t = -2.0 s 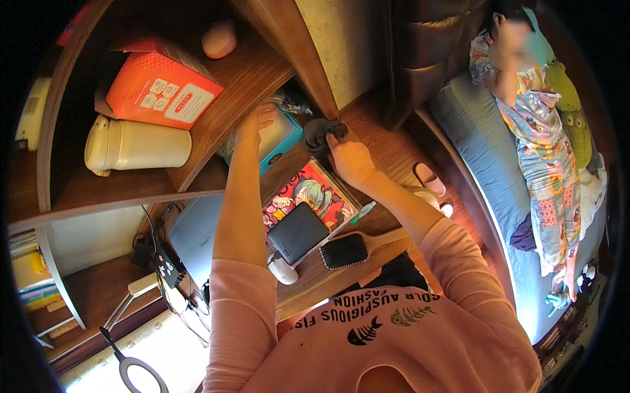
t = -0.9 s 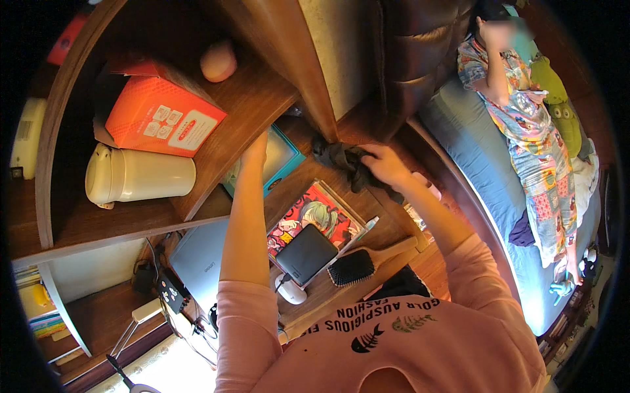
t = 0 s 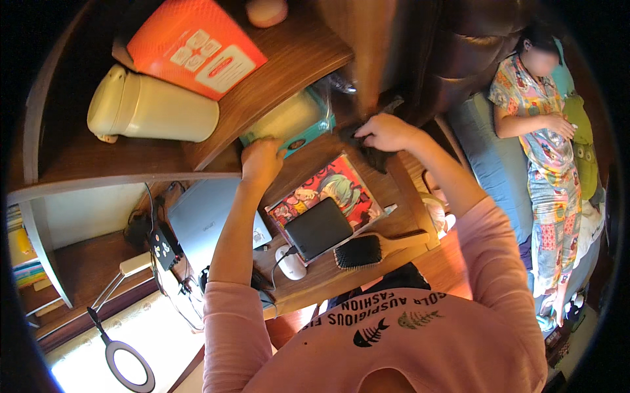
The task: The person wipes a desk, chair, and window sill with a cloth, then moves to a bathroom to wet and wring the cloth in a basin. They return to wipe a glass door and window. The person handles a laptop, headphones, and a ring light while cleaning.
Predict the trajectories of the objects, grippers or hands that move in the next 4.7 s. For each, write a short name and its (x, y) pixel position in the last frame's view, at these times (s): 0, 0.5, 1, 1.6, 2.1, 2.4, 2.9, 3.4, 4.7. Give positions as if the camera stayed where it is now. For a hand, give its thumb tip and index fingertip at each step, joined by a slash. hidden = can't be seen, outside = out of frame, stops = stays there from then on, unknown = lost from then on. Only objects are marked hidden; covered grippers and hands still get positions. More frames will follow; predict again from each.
dark cleaning cloth: (372, 147) (343, 147) (314, 148) (481, 182) (470, 186) (460, 187) (386, 196) (424, 218) (267, 188)
stack of colorful magazines: (323, 201) (323, 201) (323, 201) (324, 198) (319, 162) (317, 170) stops
black portable drive: (318, 229) (318, 229) (318, 229) (325, 223) (312, 177) (303, 179) stops
wooden hairbrush: (370, 250) (370, 250) (370, 250) (370, 250) (370, 250) (367, 245) (323, 277) (328, 272) (351, 221)
small green and white tube: (386, 212) (386, 212) (386, 212) (386, 212) (386, 212) (387, 206) hidden hidden (359, 193)
white computer mouse: (290, 262) (290, 262) (290, 262) (290, 262) (290, 262) (290, 262) (290, 262) (290, 262) (275, 259)
left hand: (283, 153)/(278, 146) (275, 137)/(260, 125) (279, 139)/(270, 133) (330, 262)/(334, 212) (312, 211)/(324, 162) (392, 253)/(392, 206) (349, 276)/(348, 262) (352, 271)/(349, 256) (295, 279)/(288, 258)
right hand: (366, 145)/(359, 137) (295, 133)/(295, 130) (339, 145)/(324, 153) (497, 187)/(492, 165) (488, 188)/(481, 167) (479, 202)/(469, 177) (381, 212)/(376, 188) (421, 221)/(433, 206) (262, 202)/(262, 182)

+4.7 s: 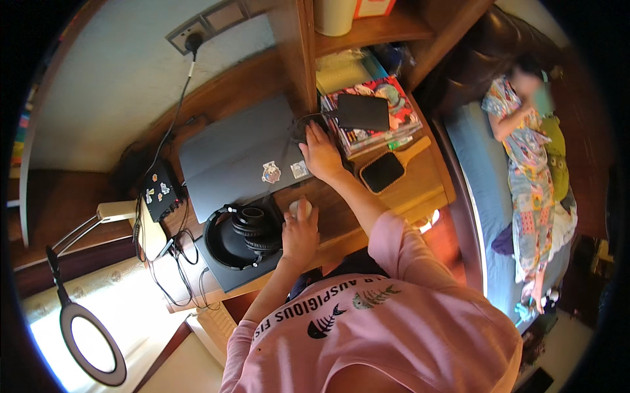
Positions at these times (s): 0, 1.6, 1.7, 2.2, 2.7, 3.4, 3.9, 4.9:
dark cleaning cloth: (310, 131) (195, 169) (198, 171) (210, 183) (269, 81) (256, 91) (204, 126) (192, 106)
white computer mouse: (300, 209) (344, 189) stops
gray laptop with stickers: (244, 157) (244, 157) (244, 157) (244, 157) (241, 159) (243, 161) (228, 171) (244, 162)
left hand: (315, 236)/(313, 210) (197, 259)/(192, 251) (193, 250)/(187, 241) (199, 233)/(197, 226) (203, 233)/(200, 225) (192, 181)/(191, 181) (193, 187)/(191, 180) (196, 175)/(197, 169)
right hand: (301, 143)/(307, 123) (209, 180)/(200, 167) (219, 189)/(206, 180) (220, 205)/(215, 200) (265, 84)/(277, 73) (260, 95)/(269, 88) (187, 112)/(200, 131) (196, 107)/(192, 103)

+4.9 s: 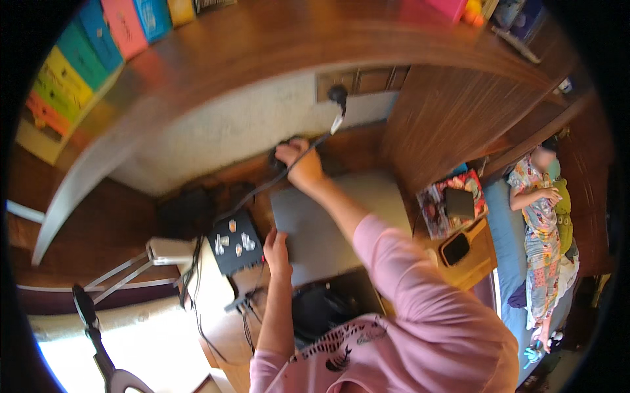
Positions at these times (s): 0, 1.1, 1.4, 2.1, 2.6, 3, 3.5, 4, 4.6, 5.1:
dark cleaning cloth: (285, 155) (447, 285) (418, 294) (401, 289) (386, 317) (400, 284) (388, 291) (347, 324) (434, 313) (361, 335)
gray laptop with stickers: (335, 228) (349, 228) stops
black headphones: (320, 309) (324, 262) (329, 214) (323, 224) stops
black drawing tablet: (330, 321) (330, 321) (330, 321) (330, 321) (329, 308) (335, 311) (311, 336) (269, 343) (333, 322) (321, 322)
left hand: (282, 233)/(277, 224) (280, 246)/(277, 231) (287, 199)/(283, 190) (356, 333)/(351, 322) (286, 321)/(276, 320) (289, 315)/(274, 306) (263, 333)/(265, 327) (216, 349)/(219, 347) (295, 306)/(289, 304) (250, 301)/(246, 290)
right hand: (290, 158)/(285, 152) (481, 282)/(481, 263) (426, 291)/(430, 279) (409, 292)/(407, 282) (396, 312)/(392, 308) (403, 291)/(406, 282) (373, 301)/(379, 286) (348, 344)/(336, 344) (460, 315)/(456, 303) (387, 332)/(380, 316)

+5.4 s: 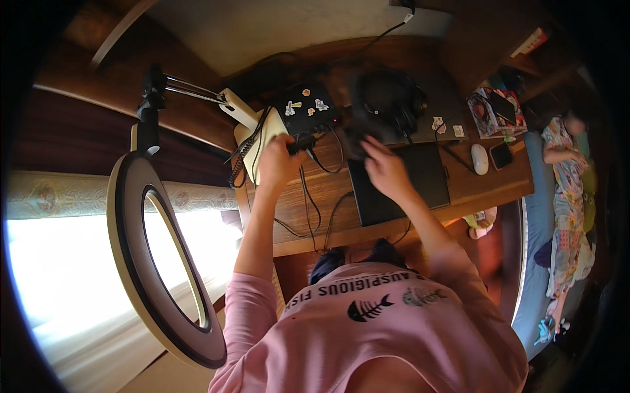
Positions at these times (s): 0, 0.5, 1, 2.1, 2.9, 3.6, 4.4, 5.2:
dark cleaning cloth: (359, 133) (324, 213) (343, 89) (309, 164) (267, 169) (302, 83) (324, 78) (309, 164)
black USB hub with cables: (300, 143) (295, 158) (307, 171) stops
black audio box with stickers: (307, 109) (307, 109) (308, 112) (305, 110) (340, 103) (337, 121) (368, 122) (321, 100)
left hand: (300, 153)/(289, 143) (302, 166)/(293, 155) (282, 138)/(295, 149) (285, 140)/(284, 136) (242, 171)/(233, 163) (325, 109)/(308, 92) (330, 96)/(336, 88) (297, 181)/(302, 170)
right hand: (370, 167)/(365, 150) (351, 204)/(339, 200) (358, 105)/(354, 92) (317, 109)/(325, 99) (370, 104)/(368, 92) (375, 132)/(360, 114) (404, 132)/(394, 111) (339, 105)/(344, 87)

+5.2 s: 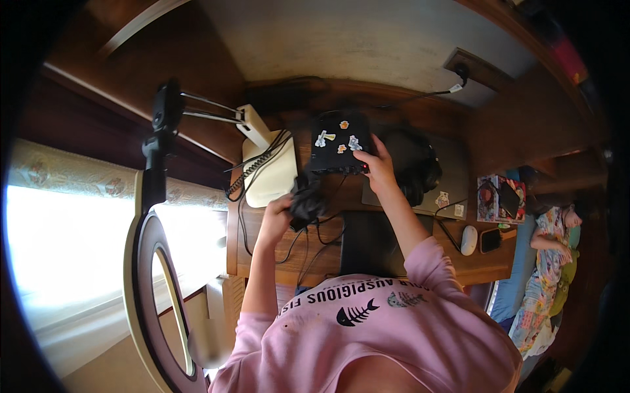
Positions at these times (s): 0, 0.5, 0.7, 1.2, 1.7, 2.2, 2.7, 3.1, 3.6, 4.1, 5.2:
dark cleaning cloth: (307, 201) (233, 221) (265, 175) (315, 181) (365, 162) (380, 150) (395, 147) (380, 108) (311, 107) (292, 103) hidden
black audio box with stickers: (340, 142) (327, 152) stops
black power adapter brick: (281, 98) (281, 98) (281, 98) (281, 98) (281, 98) (281, 98) (280, 105) (276, 101) (270, 86) (263, 77) (298, 112)
left hand: (291, 214)/(299, 205) (233, 231)/(225, 215) (281, 194)/(274, 174) (277, 171)/(258, 150) (255, 131)/(253, 116) (267, 163)/(250, 149) (302, 101)/(308, 80) (287, 94)/(286, 86) (277, 95)/(273, 78) (274, 93)/(270, 83) (302, 120)/(308, 102)
right hand: (355, 153)/(366, 133) (343, 166)/(357, 144) (344, 173)/(349, 150) (335, 184)/(332, 171) (372, 172)/(376, 147) (393, 156)/(394, 136) (415, 154)/(414, 138) (388, 113)/(391, 96) (303, 123)/(302, 109) (292, 120)/(285, 126) (294, 91)/(282, 87)

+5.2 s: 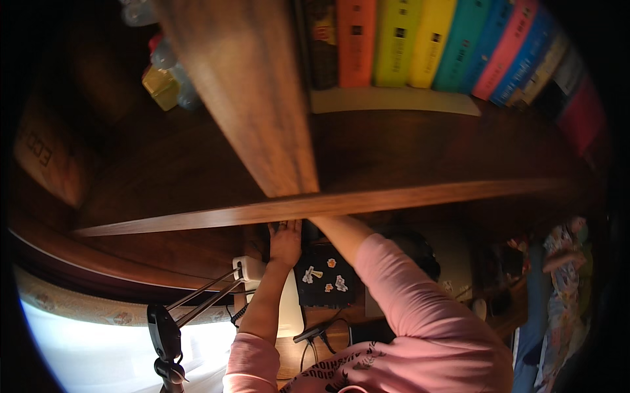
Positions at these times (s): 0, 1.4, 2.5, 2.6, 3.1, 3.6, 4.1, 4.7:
dark cleaning cloth: hidden (278, 288) (214, 357) (213, 354) (212, 313) (255, 285) (249, 338) (286, 244)
left hand: (296, 238)/(298, 218) (266, 372)/(263, 364) (186, 366)/(193, 354) (186, 366)/(192, 354) (196, 321)/(184, 311) (260, 292)/(259, 278) (235, 349)/(232, 332) (269, 368)/(259, 368)
right hand: (283, 207)/(271, 203) (286, 322)/(272, 310) (281, 340)/(264, 327) (280, 340)/(264, 327) (266, 309)/(258, 293) (280, 318)/(270, 308) (257, 353)/(248, 325) (286, 276)/(281, 273)

